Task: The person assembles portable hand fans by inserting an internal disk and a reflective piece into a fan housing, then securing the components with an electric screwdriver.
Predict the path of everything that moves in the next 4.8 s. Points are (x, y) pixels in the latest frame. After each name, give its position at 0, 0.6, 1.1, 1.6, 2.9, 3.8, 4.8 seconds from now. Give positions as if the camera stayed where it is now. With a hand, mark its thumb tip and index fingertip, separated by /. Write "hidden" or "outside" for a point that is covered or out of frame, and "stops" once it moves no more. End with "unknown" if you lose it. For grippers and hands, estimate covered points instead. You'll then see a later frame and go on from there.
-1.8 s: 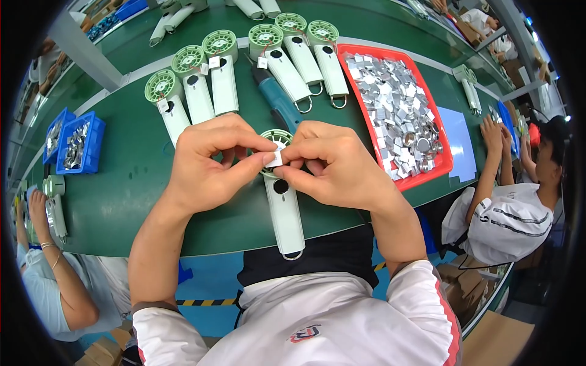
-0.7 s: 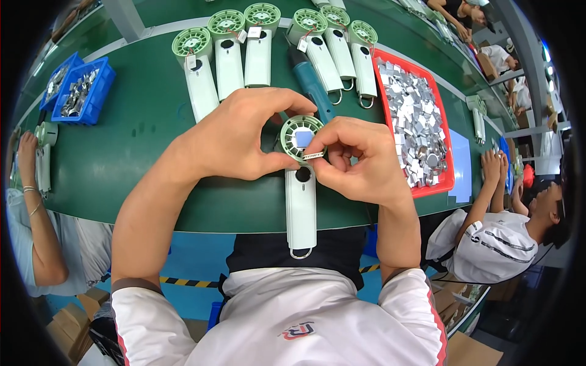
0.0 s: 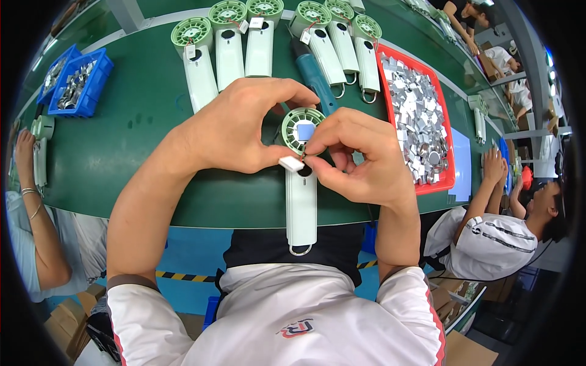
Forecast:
white square wired chip: (291, 164) (287, 174) (284, 175) (307, 138) (313, 134) (321, 137) (311, 137)
left hand: (291, 154)/(311, 102) (285, 150)/(310, 101) (284, 149)/(311, 104) (291, 158)/(307, 107) (298, 157)/(312, 103) (302, 163)/(320, 108) (291, 159)/(310, 102)
right hand: (315, 164)/(312, 148) (305, 181)/(296, 157) (309, 181)/(296, 169) (323, 145)/(312, 127) (317, 146)/(320, 134) (321, 146)/(325, 137) (312, 149)/(313, 126)

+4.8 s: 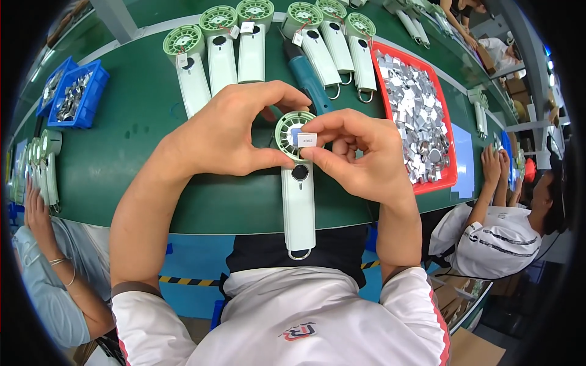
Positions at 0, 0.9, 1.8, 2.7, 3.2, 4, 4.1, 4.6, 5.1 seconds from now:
white square wired chip: (307, 140) (313, 145) (283, 138) (278, 132) (285, 143) (297, 141) stops
left hand: (287, 163)/(304, 105) (287, 161)/(308, 97) (261, 161)/(271, 91) (254, 146)/(244, 111) (265, 159)/(253, 123) (275, 169)/(281, 133) (276, 169)/(287, 136) (278, 175)/(291, 161) (277, 168)/(297, 158)
right hand: (308, 152)/(308, 129) (318, 152)/(318, 142) (284, 151)/(280, 133) (284, 147)/(280, 129) (291, 155)/(289, 134) (306, 148)/(298, 128) (305, 149)/(298, 131) (305, 150)/(295, 136) (305, 148)/(293, 134)

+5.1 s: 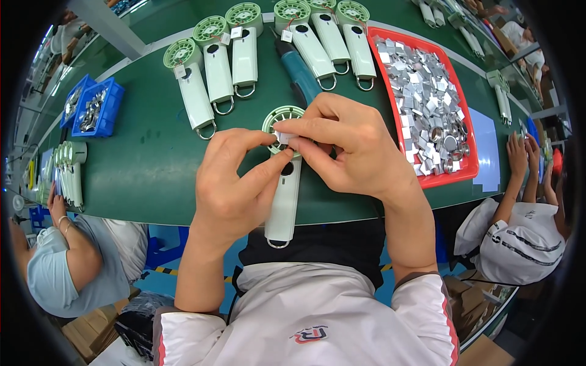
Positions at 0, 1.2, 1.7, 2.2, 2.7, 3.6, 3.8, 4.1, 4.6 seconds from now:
left hand: (273, 163)/(288, 151) (273, 158)/(299, 94) (279, 157)/(290, 97) stops
right hand: (298, 142)/(279, 128) (300, 138)/(287, 126) stops

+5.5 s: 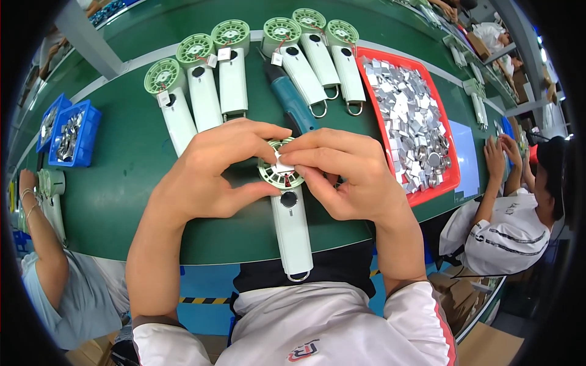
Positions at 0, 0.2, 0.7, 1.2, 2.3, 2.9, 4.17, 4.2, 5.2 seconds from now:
left hand: (273, 190)/(273, 159) (272, 191)/(275, 162) (268, 188)/(275, 162) (271, 188)/(277, 165) (268, 181)/(273, 165) (263, 180)/(271, 165) (257, 182)/(270, 164) unknown
right hand: (304, 166)/(288, 158) (303, 166)/(289, 159) (297, 168)/(288, 160) (295, 170)/(287, 159) (299, 168)/(296, 155) (303, 166)/(290, 155) (299, 168)/(292, 157) (298, 168)/(293, 157) (308, 188)/(288, 178)

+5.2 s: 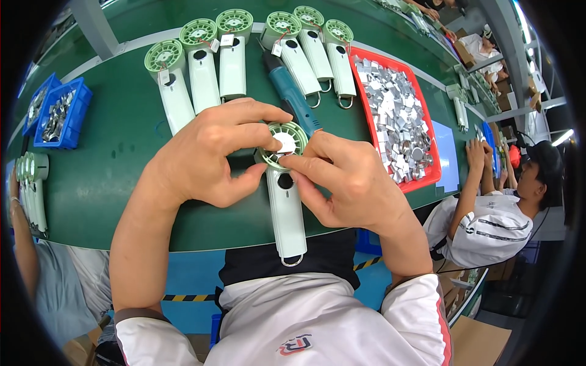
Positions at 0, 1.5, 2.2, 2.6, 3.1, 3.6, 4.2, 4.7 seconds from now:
white square wired chip: (285, 144) (283, 145) (276, 144) (264, 141) (244, 137) (234, 134) (237, 134) (241, 135)
left hand: (252, 163)/(273, 147) (248, 165)/(270, 148) (241, 167)/(259, 146) (229, 169)/(248, 144) (222, 161)/(227, 136) (209, 154)/(218, 127) (209, 154)/(220, 128) (213, 156)/(223, 132)
right hand: (303, 172)/(285, 162) (305, 177)/(294, 163) (287, 188)/(285, 170) (416, 195)/(418, 188) (427, 208)/(430, 200) (422, 207)/(431, 194) (424, 204)/(431, 198) (425, 206)/(431, 201)

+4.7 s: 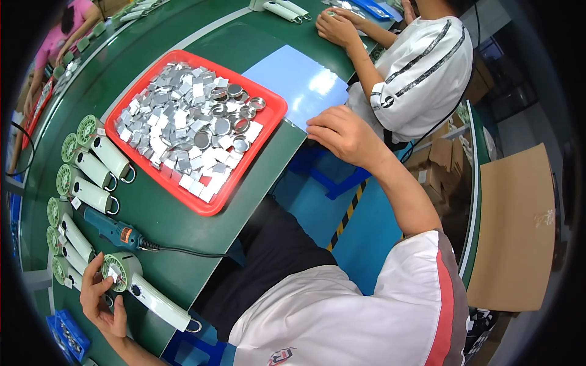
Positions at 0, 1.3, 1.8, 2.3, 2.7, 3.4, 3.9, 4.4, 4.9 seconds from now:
white square wired chip: (114, 273) (115, 269) (122, 265) (123, 264) (123, 264) (123, 267) (124, 268) (123, 268) hidden
small blue square pad: (307, 126) (309, 115) (288, 154) (90, 301) (77, 316) (77, 310) (79, 309) stops
left hand: (117, 298)/(108, 280) (121, 295)/(111, 276) (127, 295)/(119, 276) (129, 286)/(112, 266) (136, 283)/(115, 268) (137, 284)/(121, 280) (137, 283)/(121, 279) (137, 285)/(120, 279) (136, 284)/(116, 273)
right hand: (313, 138)/(312, 129) (315, 113)/(316, 110) (324, 129)/(322, 126) (151, 228)/(139, 229) (124, 265)/(111, 266) (132, 264)/(115, 267) stops

